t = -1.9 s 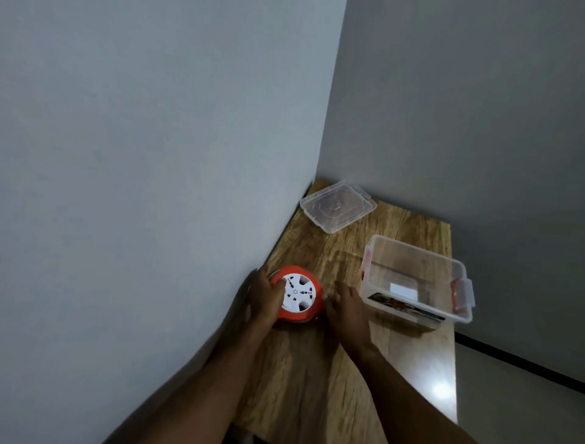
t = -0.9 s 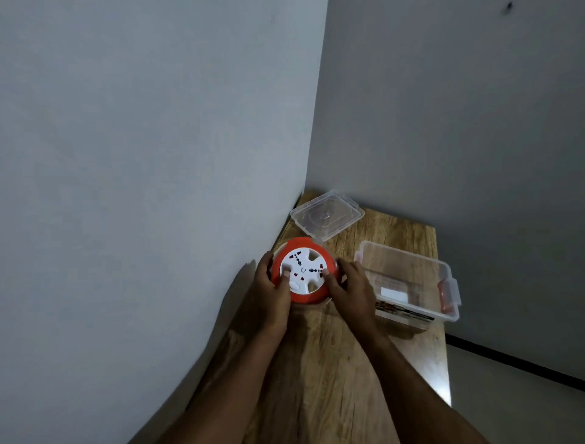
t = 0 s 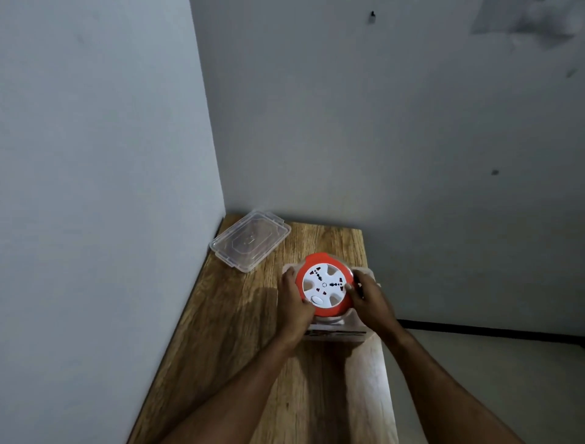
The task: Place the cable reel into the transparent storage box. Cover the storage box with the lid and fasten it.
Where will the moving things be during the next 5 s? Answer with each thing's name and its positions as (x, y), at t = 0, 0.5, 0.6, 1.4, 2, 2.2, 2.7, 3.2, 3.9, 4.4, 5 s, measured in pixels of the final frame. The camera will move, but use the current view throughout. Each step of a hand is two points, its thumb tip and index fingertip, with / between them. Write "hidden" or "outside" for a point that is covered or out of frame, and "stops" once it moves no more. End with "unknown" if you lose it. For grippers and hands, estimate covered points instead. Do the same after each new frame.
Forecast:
red and white cable reel: (324, 286) (325, 288) (325, 288) (311, 308) stops
clear plastic lid: (250, 240) (250, 240) (250, 240) (250, 240) (250, 240) (250, 240) (250, 236) (249, 242) (283, 232) (319, 237) (321, 280)
left hand: (313, 298)/(295, 268) (314, 294)/(297, 268) (312, 300)/(298, 270) (294, 290)/(289, 270) (274, 252)/(278, 252) (247, 248)/(238, 237) (238, 248)/(214, 244) (239, 254)/(215, 250) (238, 236)/(237, 235) (263, 246)/(261, 239) (270, 268)/(266, 285)
right hand: (345, 282)/(346, 273) (344, 293)/(349, 266) (342, 297)/(348, 267) (326, 307)/(333, 279) (313, 263)/(319, 245) (297, 244)/(303, 227) (275, 227)/(282, 209) (273, 227)/(279, 219) (332, 229)/(321, 219) (365, 241)/(366, 230) (362, 257)/(367, 249)

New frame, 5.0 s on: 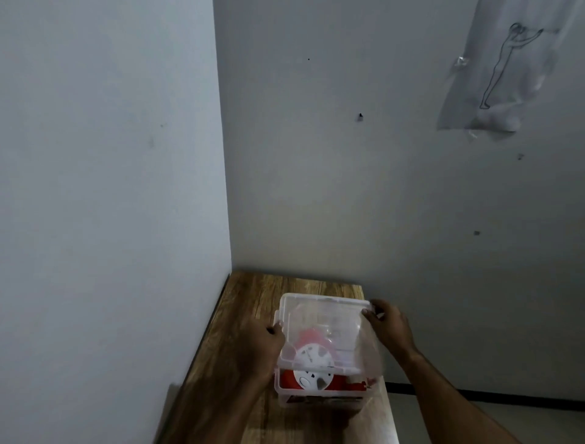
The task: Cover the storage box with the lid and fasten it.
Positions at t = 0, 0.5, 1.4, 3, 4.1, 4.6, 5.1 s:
red and white cable reel: (314, 366) (314, 366) (314, 366) (314, 366) (314, 366) (308, 340) (300, 295)
transparent storage box: (326, 372) (326, 372) (326, 372) (326, 372) (321, 368) (316, 346) (307, 304)
clear plastic lid: (327, 335) (327, 361) (328, 359) (326, 358) (321, 355) (316, 330) (307, 286)
left hand: (280, 323)/(276, 339) (282, 347)/(273, 358) (331, 354)/(310, 340) (282, 341)/(268, 339) (293, 341)/(287, 341) (288, 322)/(281, 313) (284, 281)/(277, 286)
right hand: (365, 312)/(369, 305) (363, 333)/(359, 332) (360, 334)/(357, 346) (331, 338)/(340, 323) (351, 339)/(365, 322) unknown

